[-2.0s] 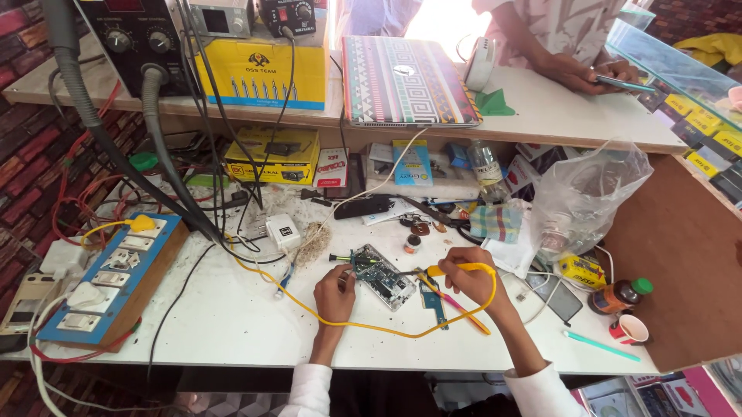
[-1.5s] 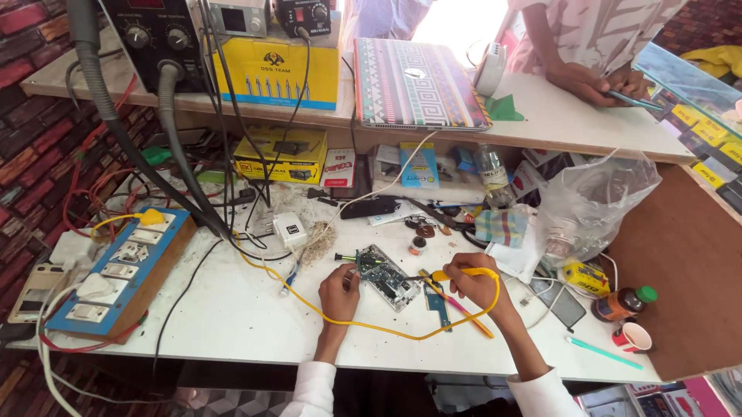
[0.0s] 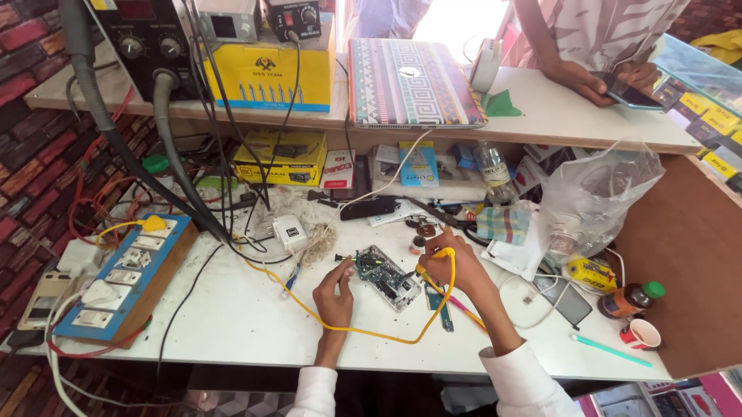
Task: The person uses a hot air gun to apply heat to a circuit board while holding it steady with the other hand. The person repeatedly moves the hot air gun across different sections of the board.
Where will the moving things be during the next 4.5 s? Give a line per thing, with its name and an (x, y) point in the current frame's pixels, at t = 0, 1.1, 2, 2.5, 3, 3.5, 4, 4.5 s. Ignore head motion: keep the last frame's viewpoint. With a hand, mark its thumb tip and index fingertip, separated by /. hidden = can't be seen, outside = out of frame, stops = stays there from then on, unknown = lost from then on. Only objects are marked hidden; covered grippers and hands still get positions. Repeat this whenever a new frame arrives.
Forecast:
left hand: (346, 273)/(348, 256) (373, 281)/(361, 255) (350, 273)/(336, 240) (342, 270)/(331, 238) (337, 268)/(335, 237) (348, 267)/(333, 240) (357, 270)/(340, 246) (347, 266)/(346, 265)
right hand: (422, 261)/(427, 260) (429, 262)/(435, 269) (432, 270)/(442, 277) (430, 272)/(438, 278) stops

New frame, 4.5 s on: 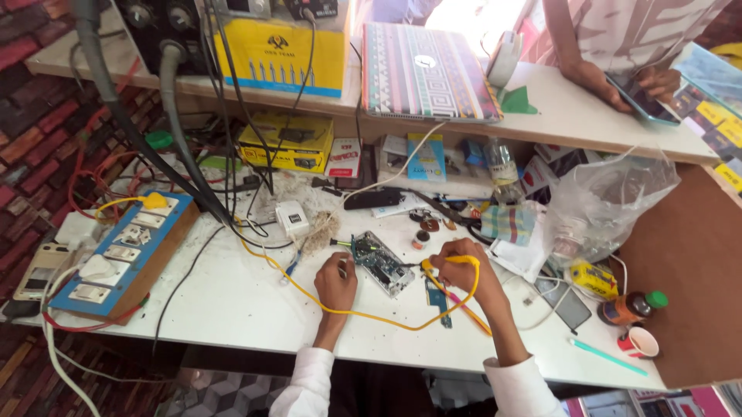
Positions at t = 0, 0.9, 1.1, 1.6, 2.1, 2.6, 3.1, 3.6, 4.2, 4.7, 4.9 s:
yellow soldering iron: (431, 264) (433, 265) (435, 265) (433, 266) (432, 266) (429, 261) (413, 268) stops
right hand: (431, 260)/(441, 271) (431, 261)/(442, 274) (432, 262)/(442, 273) (432, 265)/(442, 276) (431, 262)/(441, 274) (429, 257)/(434, 265) (413, 264)/(412, 269) (415, 271)/(415, 279) stops

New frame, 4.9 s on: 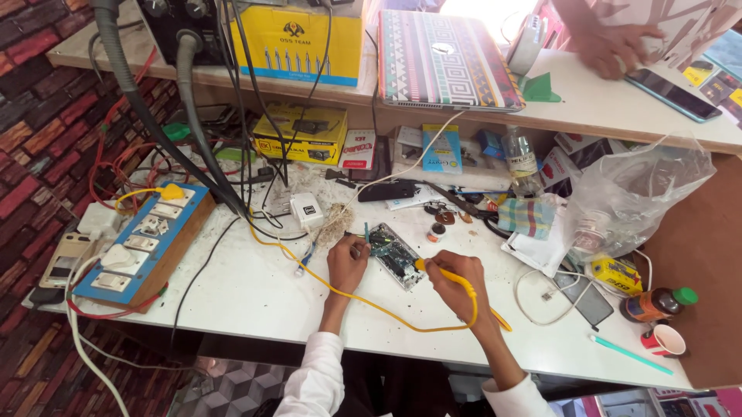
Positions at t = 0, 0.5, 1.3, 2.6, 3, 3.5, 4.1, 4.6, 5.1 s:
yellow soldering iron: (428, 266) (459, 282) (462, 291) (457, 292) (457, 290) (457, 293) (460, 303) (463, 306) (468, 316)
right hand: (429, 261)/(430, 270) (462, 281)/(461, 279) (464, 293)/(464, 286) (458, 294)/(459, 286) (459, 295)/(460, 286) (460, 295)/(460, 287) (466, 304)/(464, 302) (465, 310)/(466, 311) (475, 320)/(473, 318)

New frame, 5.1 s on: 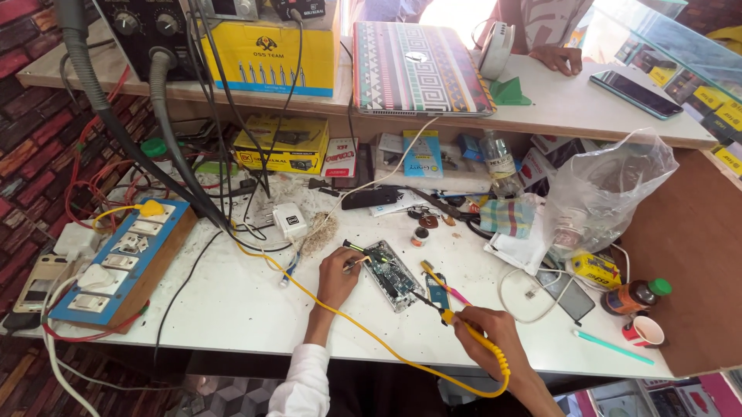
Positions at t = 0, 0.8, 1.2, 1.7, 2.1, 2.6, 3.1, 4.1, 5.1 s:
yellow soldering iron: (452, 320) (456, 318) (454, 316) (450, 307) (430, 299) (428, 299) (451, 306) stops
right hand: (458, 323)/(457, 321) (459, 318)/(460, 315) (459, 320)/(460, 317) (454, 307)/(455, 302) (433, 299)/(434, 295) (430, 299)/(431, 299) (454, 306)/(453, 302) (458, 317)/(460, 310) (455, 320)/(459, 309)

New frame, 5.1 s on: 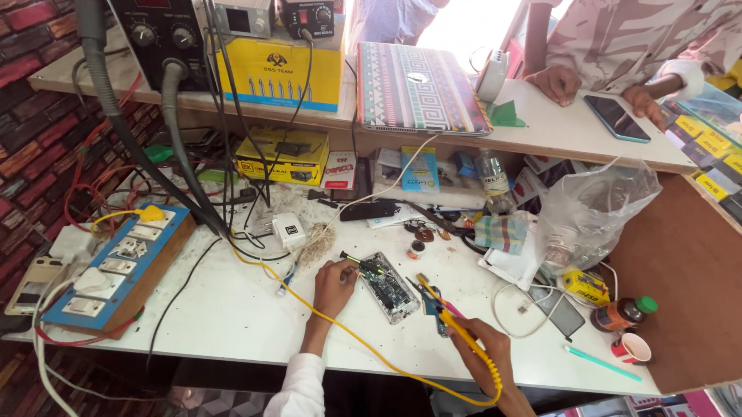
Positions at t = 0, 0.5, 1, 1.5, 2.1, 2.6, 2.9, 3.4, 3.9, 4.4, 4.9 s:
yellow soldering iron: (450, 321) (447, 329) (449, 326) (448, 328) (446, 328) (445, 329) (444, 328) (441, 321) (444, 309) (415, 299) (417, 297)
right hand: (451, 331)/(455, 319) (451, 332)/(454, 326) (452, 331)/(455, 325) (451, 332)/(454, 326) (449, 333)/(451, 330) (448, 334)/(450, 330) (447, 335)/(447, 329) (443, 328)/(443, 323) (445, 314)/(447, 308) (416, 300)/(418, 296) (418, 298)/(420, 296)

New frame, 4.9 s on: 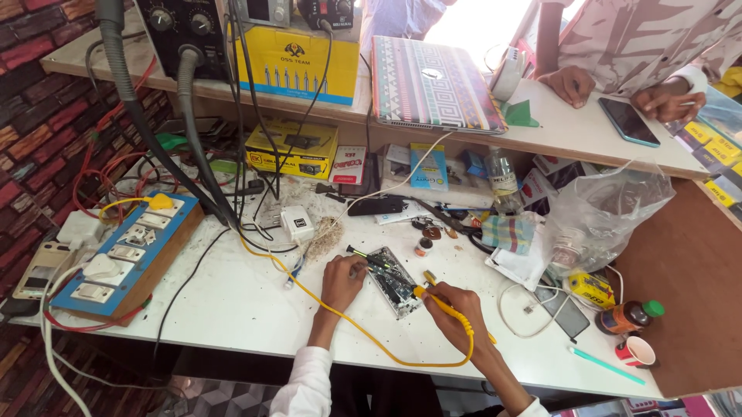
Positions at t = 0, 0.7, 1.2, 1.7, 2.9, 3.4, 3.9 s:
yellow soldering iron: (424, 294) (422, 287) (417, 271) (418, 269) (413, 264) (433, 262) (451, 287)
right hand: (426, 295)/(428, 293) (423, 285)/(426, 290) (415, 271)/(420, 274) (412, 269)/(421, 271) (410, 266)/(417, 268) (435, 262)/(436, 264) (457, 289)/(459, 290)

